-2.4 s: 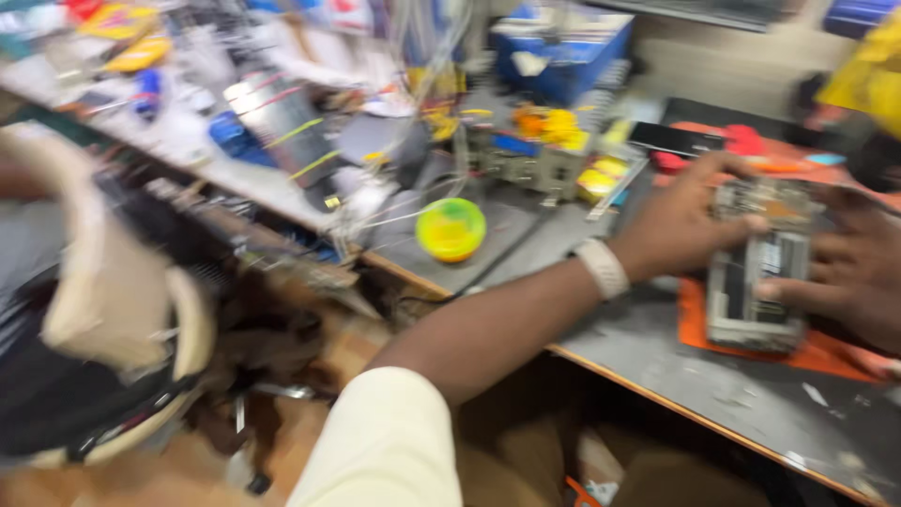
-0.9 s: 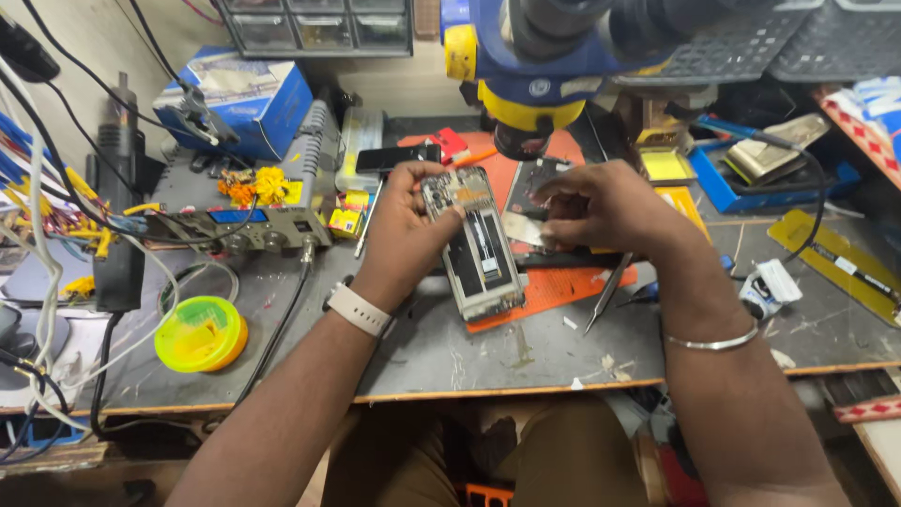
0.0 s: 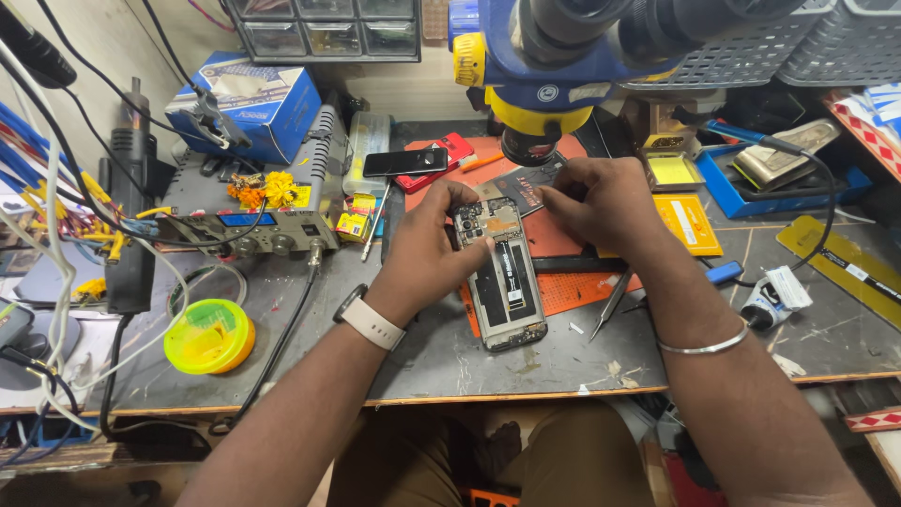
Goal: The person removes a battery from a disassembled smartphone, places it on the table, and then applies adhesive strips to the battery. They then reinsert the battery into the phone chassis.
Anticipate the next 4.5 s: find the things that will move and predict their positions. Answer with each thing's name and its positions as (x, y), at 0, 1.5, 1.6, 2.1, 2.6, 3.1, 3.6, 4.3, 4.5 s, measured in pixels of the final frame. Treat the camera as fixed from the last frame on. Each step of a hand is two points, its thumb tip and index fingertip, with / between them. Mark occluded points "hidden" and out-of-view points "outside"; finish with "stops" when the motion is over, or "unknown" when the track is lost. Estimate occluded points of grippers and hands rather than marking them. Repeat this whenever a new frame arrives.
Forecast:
black phone battery with orange strip: hidden (252, 418) (431, 343) (517, 264) (496, 280) (492, 292) (498, 291) (503, 287) (506, 291)
flat black card with red lettering: (521, 189) (546, 199) stops
left hand: (485, 245)/(470, 206) (284, 453)/(306, 403) (407, 387)/(451, 359) (454, 266)/(435, 189) (466, 225)/(446, 216) (465, 221)/(455, 223) (468, 212)/(465, 215) (494, 272)/(501, 239) (498, 277)/(505, 243)
right hand: (543, 196)/(557, 194) (531, 243)/(521, 240) (544, 278)/(511, 273) (530, 249)/(530, 243) (520, 268)/(520, 266) (516, 281)/(523, 268) (509, 278)/(517, 268) (525, 231)/(531, 237) (521, 235)/(533, 242)

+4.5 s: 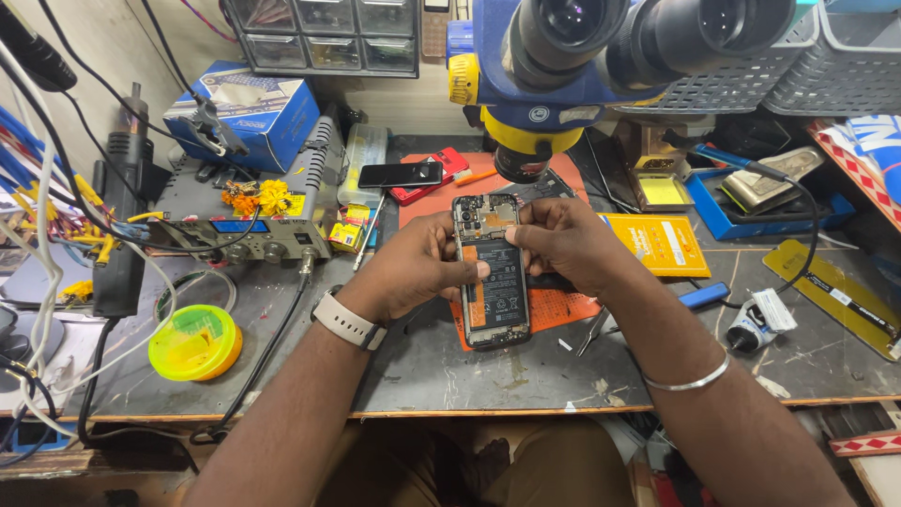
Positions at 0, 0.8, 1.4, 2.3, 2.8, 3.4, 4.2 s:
left hand: (486, 272)/(493, 241) (489, 275)/(498, 249) (484, 277)/(495, 251) (475, 265)/(438, 227) (379, 148)/(357, 160) (479, 241)/(457, 224) (461, 228)/(439, 230)
right hand: (509, 234)/(521, 242) (510, 237)/(520, 248) (509, 248)/(518, 254) (564, 190)/(576, 194) (586, 168)/(598, 173) (691, 117)/(702, 171) (511, 240)/(528, 243)

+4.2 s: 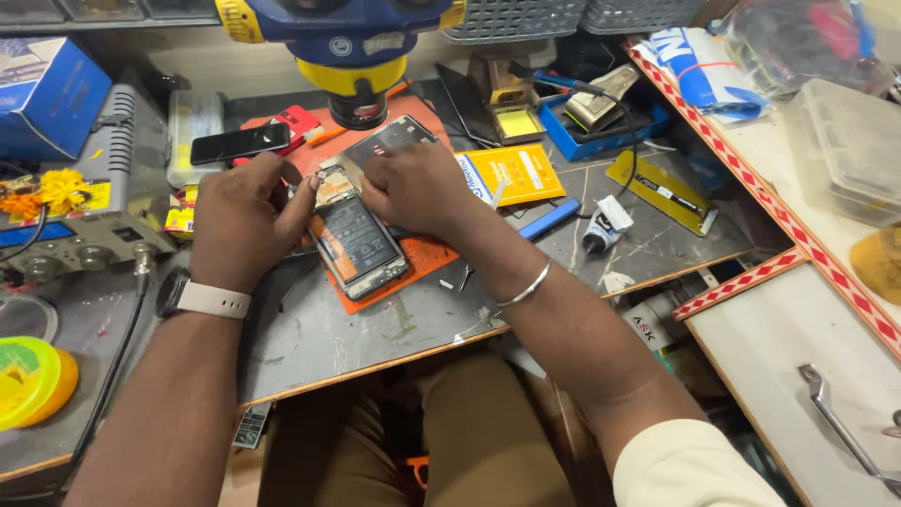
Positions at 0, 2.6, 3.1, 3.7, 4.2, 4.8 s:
left hand: (311, 184)/(288, 189) (281, 153)/(268, 149) (278, 156)/(266, 148) (315, 220)/(301, 213) outside outside

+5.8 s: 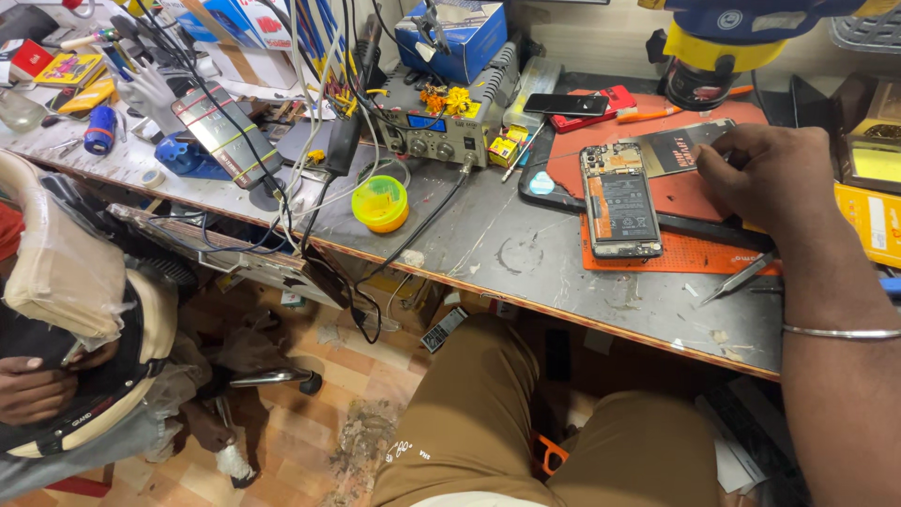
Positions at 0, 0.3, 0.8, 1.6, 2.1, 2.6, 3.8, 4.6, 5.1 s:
blue phone back cover holding small parts: hidden hidden hidden hidden hidden (41, 342) (732, 195) (729, 169) (725, 172)
grey marker pen with red end: hidden hidden hidden hidden hidden (4, 360) (719, 199) (695, 167) (833, 201)
red marker cap: hidden hidden hidden hidden hidden (52, 376) (754, 230) (727, 218) (708, 209)
left hand: (217, 294)/(241, 292) (171, 269)/(205, 267) (100, 335)/(111, 369) outside/(0, 388) (42, 357)/(52, 381) outside (707, 149)/(673, 130) (676, 175)/(668, 150) (614, 205)/(618, 130)
right hand: (702, 154)/(719, 157) (699, 154)/(714, 160) (688, 158)/(705, 161) (694, 158)/(709, 164) (685, 158)/(702, 164) (682, 147)/(684, 162) (764, 177)/(750, 165) (709, 182)/(725, 173) (746, 208)/(770, 197)

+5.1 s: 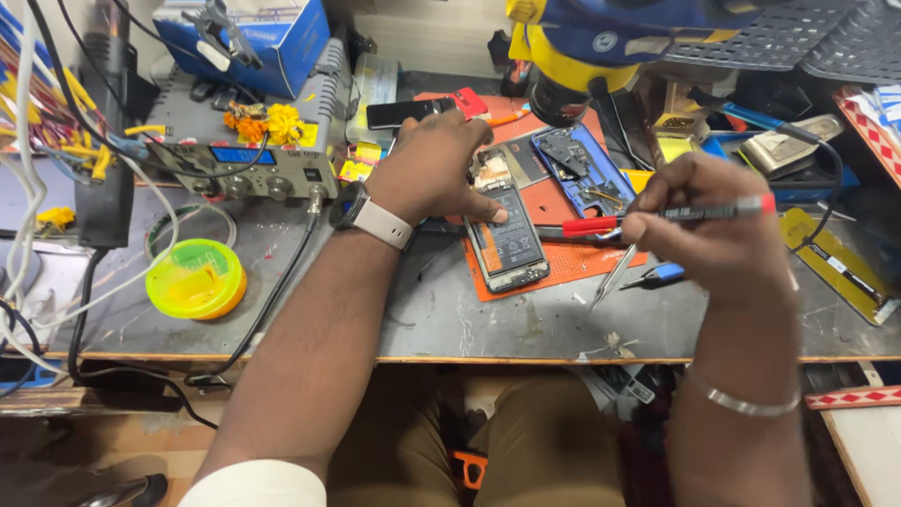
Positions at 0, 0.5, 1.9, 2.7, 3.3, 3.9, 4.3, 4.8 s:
opened smartphone chassis: (501, 221) (513, 234) (511, 237) (516, 239) stops
grey marker pen with red end: (693, 213) (608, 287) (647, 296) (594, 296) (581, 315) (568, 316) stops
red marker cap: (590, 227) (547, 243) (489, 134) (488, 149) (502, 162) stops
left hand: (494, 224)/(481, 142) (509, 227)/(499, 143) (501, 132)/(495, 153) (494, 242)/(481, 128) (504, 242)/(497, 166) stops
right hand: (625, 225)/(639, 210) (578, 266)/(578, 252) (641, 273)/(636, 261) (566, 277)/(569, 257) (547, 298)/(559, 286) (536, 299)/(547, 286) stops

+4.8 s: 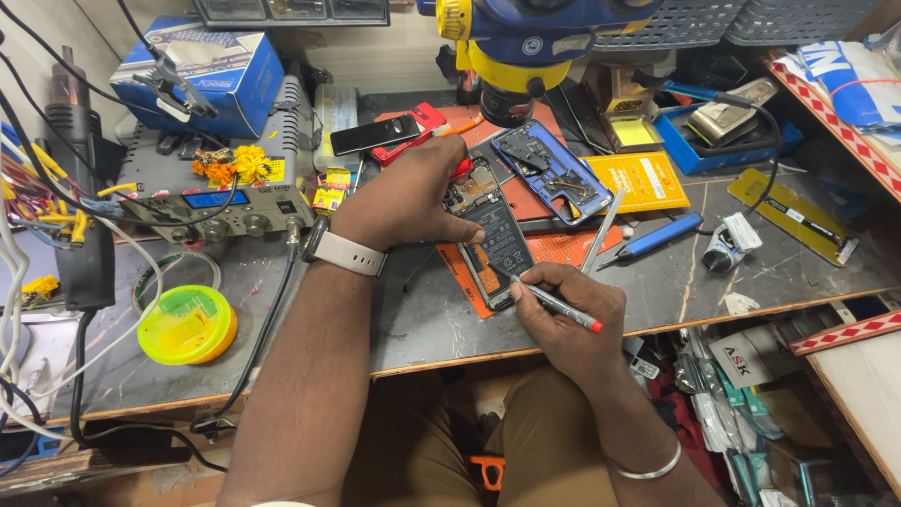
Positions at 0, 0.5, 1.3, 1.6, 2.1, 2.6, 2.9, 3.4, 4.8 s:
grey marker pen with red end: (552, 300) (553, 295) (559, 292) (562, 292) (561, 302) (569, 299) (565, 302) (564, 299) (571, 292)
right hand: (517, 287)/(526, 275) (522, 283)/(531, 272) (529, 275)/(537, 267) (532, 274)/(539, 269) (524, 285)/(532, 276) (534, 277)/(541, 273) (529, 284)/(536, 278) (529, 281)/(535, 275) (538, 274)/(547, 271)

